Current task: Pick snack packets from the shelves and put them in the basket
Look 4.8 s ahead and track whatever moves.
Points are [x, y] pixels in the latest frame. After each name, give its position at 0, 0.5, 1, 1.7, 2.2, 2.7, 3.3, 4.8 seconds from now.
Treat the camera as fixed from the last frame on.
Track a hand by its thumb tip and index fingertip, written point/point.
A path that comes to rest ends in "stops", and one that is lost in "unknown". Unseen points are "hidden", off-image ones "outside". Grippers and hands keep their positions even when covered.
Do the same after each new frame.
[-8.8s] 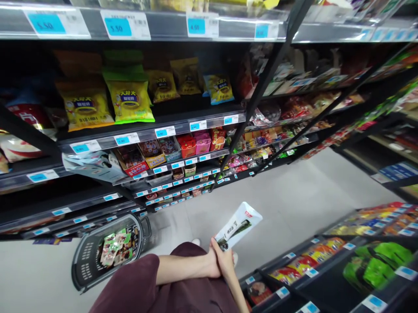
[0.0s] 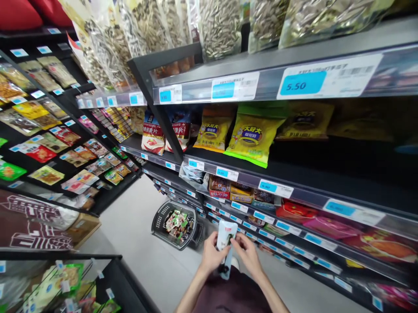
long pale blue snack packet: [226, 246] [231, 241] [234, 244] [231, 246] [235, 219] [202, 180] [192, 177] hidden
pale blue display box of packets: [195, 177] [195, 177] [192, 175] [192, 180] [191, 182] [190, 182] [188, 183] [194, 180]
left hand: [229, 247]/[226, 237] [207, 209]/[195, 201] [202, 182]/[182, 176] [200, 188]/[183, 181] [199, 192]/[182, 186] [198, 192]/[181, 186] [198, 192]/[180, 185] [205, 205]/[195, 194]
right hand: [232, 240]/[235, 245] [238, 240]/[245, 249] [241, 242]/[249, 252] [237, 243]/[244, 254] [241, 229]/[239, 226] [207, 187]/[205, 185] [198, 177]/[195, 177] [206, 274]/[201, 273]

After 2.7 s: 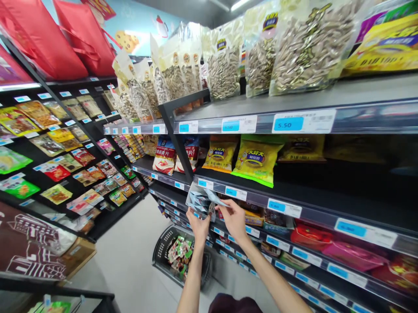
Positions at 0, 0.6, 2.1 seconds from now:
long pale blue snack packet: [214, 197] [203, 195] hidden
left hand: [208, 212]/[192, 205] [208, 212]/[191, 204] [216, 226]/[205, 213]
right hand: [220, 205]/[217, 203] [209, 196]/[206, 196] [219, 312]/[213, 312]

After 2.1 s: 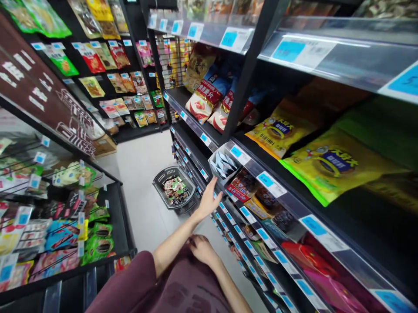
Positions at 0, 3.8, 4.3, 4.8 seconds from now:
left hand: [222, 193]/[218, 177] [163, 190]/[162, 192] [161, 194]/[160, 196] [165, 193]/[167, 195]

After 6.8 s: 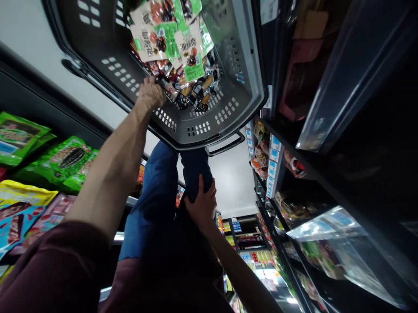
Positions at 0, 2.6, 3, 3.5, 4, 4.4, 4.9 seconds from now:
left hand: [166, 92]/[156, 90] outside outside outside outside outside outside

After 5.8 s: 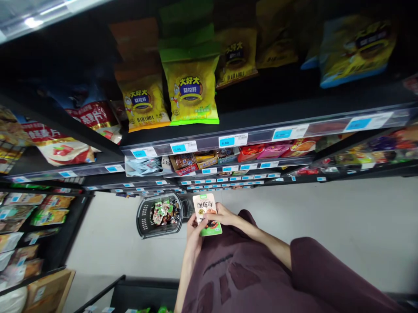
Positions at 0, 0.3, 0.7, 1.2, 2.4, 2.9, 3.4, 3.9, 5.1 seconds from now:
right hand: [206, 217]/[203, 216] [205, 216]/[202, 214] [205, 212]/[201, 209] [204, 212]/[201, 210] [204, 215]/[201, 210] [204, 214]/[202, 210] [205, 211]/[202, 208] [206, 209]/[204, 210] [207, 216]/[206, 215]

